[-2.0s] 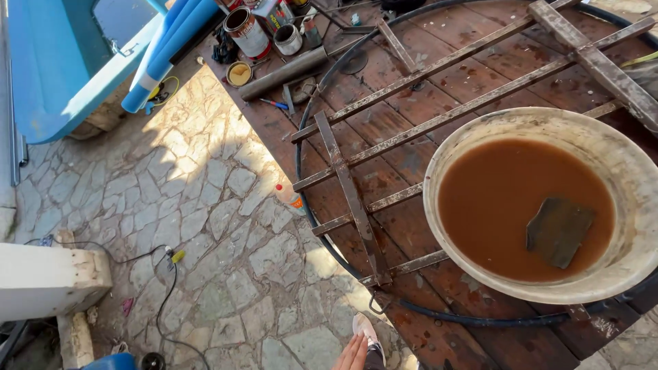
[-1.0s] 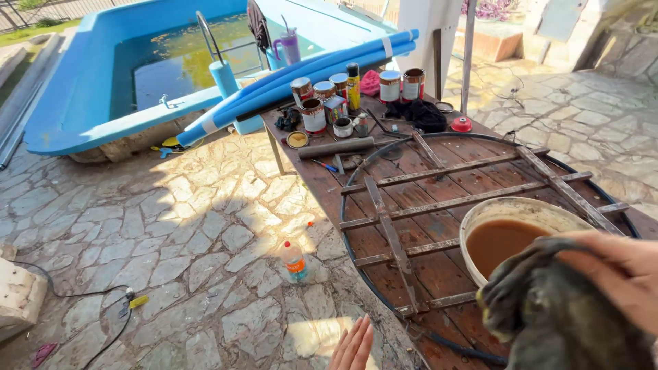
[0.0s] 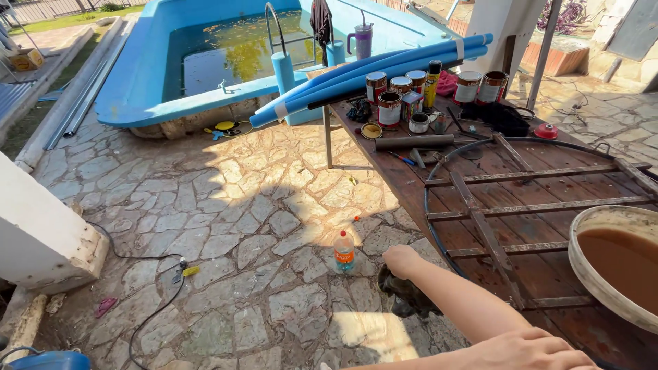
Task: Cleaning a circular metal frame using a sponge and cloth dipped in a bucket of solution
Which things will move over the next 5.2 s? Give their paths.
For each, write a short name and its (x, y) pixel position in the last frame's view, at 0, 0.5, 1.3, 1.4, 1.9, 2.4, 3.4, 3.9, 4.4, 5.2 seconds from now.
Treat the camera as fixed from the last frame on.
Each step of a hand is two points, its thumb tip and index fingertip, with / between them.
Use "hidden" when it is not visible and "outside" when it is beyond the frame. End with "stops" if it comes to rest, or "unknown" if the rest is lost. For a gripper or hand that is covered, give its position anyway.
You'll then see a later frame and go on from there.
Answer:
dark camouflage cloth: (405, 293) (425, 289) (452, 284) (456, 275) (486, 270) (490, 275) (498, 282) (467, 255) (459, 241) (463, 249)
right hand: (393, 264)/(393, 266) (393, 257)/(393, 258) (490, 281)/(476, 268) (494, 272)/(478, 263) (517, 293)/(520, 279) (516, 310)/(513, 282) (547, 319)/(543, 297) (491, 261)/(497, 249) (477, 227)/(477, 222) (487, 238)/(487, 231)

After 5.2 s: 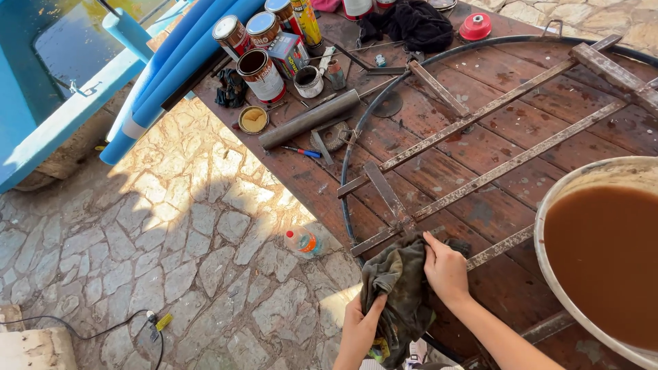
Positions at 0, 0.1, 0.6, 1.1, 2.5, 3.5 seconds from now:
dark camouflage cloth: (399, 293) (394, 287) (382, 238) (345, 205) (342, 213) (428, 320)
left hand: (383, 291)/(387, 289) (378, 287)/(382, 282) (359, 236)/(340, 254) (328, 197)/(319, 211) (324, 216)/(328, 224) (406, 318)/(413, 312)
right hand: (427, 250)/(426, 235) (422, 239)/(421, 224) (427, 223)/(433, 203) (389, 187)/(391, 179) (394, 204)/(391, 178) (494, 350)/(479, 315)

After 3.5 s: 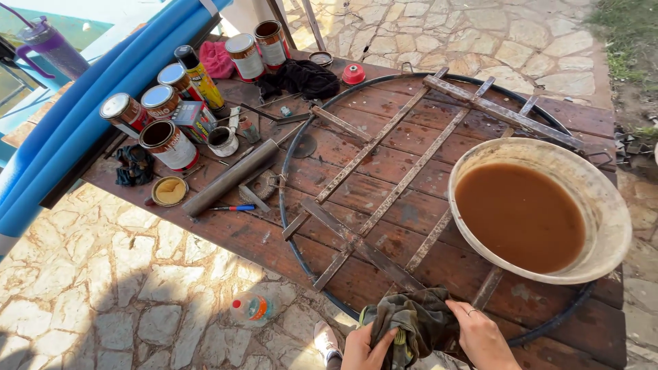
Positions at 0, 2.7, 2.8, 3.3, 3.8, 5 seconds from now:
dark camouflage cloth: (411, 325) (320, 358) (324, 359) (335, 355) (355, 306) (360, 301)
flat black sanding sponge: hidden (528, 233) (498, 257) (438, 296) (429, 291) (424, 284)
left hand: (396, 330)/(398, 322) (305, 356)/(283, 346) (305, 355)/(290, 345) (319, 351)/(299, 336) (384, 291)/(374, 305) (383, 290)/(373, 303)
right hand: (470, 327)/(447, 302) (525, 227)/(537, 235) (493, 252)/(503, 254) (431, 302)/(429, 279) (427, 283)/(419, 274) (431, 271)/(416, 270)

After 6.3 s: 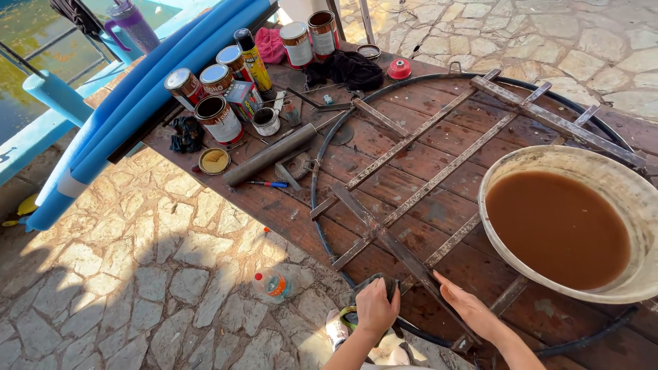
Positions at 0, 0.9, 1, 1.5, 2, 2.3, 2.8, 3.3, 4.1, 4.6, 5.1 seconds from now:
flat black sanding sponge: (438, 285) (454, 300) (463, 311) (454, 301) (437, 287) (460, 306) (445, 291) (449, 296) (447, 290) (449, 296) (468, 313)
right hand: (442, 284)/(433, 271) (446, 299)/(447, 283) (464, 310)/(459, 296) (446, 301)/(449, 286) (432, 291)/(434, 273) (458, 307)/(452, 289) (446, 293)/(441, 277) (452, 297)/(446, 281) (449, 296)/(441, 278) (453, 304)/(446, 283) (473, 321)/(461, 298)

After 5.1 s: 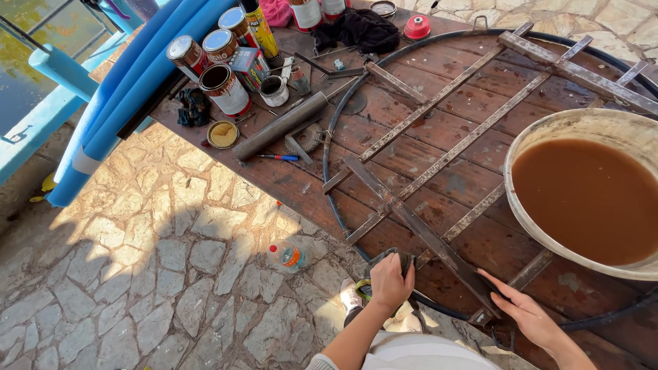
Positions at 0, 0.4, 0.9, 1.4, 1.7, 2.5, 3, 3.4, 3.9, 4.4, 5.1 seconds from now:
flat black sanding sponge: (487, 285) (479, 276) (492, 288) (488, 284) (469, 265) (477, 273) (464, 265) (423, 222) (430, 231) (419, 218) (415, 214)
right hand: (493, 293)/(480, 270) (480, 283)/(472, 262) (499, 296)/(486, 274) (497, 284)/(482, 271) (476, 274)/(471, 261) (482, 273)/(475, 261) (468, 271)/(465, 254) (429, 222)/(427, 213) (436, 228)/(436, 224) (422, 213)/(426, 212) (416, 211)/(422, 209)

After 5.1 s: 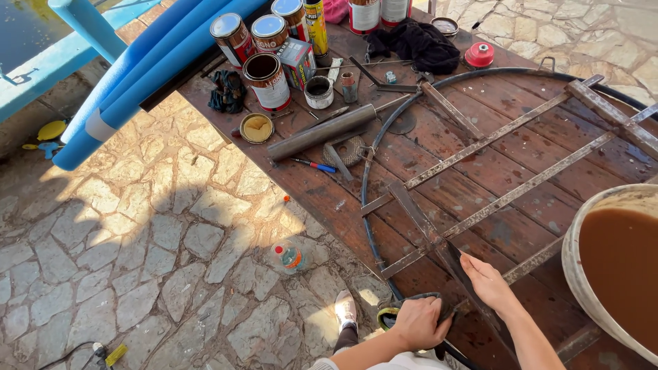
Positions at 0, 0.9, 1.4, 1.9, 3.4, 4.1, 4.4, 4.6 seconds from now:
flat black sanding sponge: (456, 258) (456, 258) (472, 269) (459, 257) (490, 300) (540, 360) (533, 349) (527, 345)
right hand: (461, 256)/(462, 252) (459, 255)/(460, 254) (483, 274)/(482, 270) (463, 257)/(463, 255) (500, 305)/(491, 290) outside/(540, 354) (551, 367)/(537, 346) (545, 359)/(536, 340)

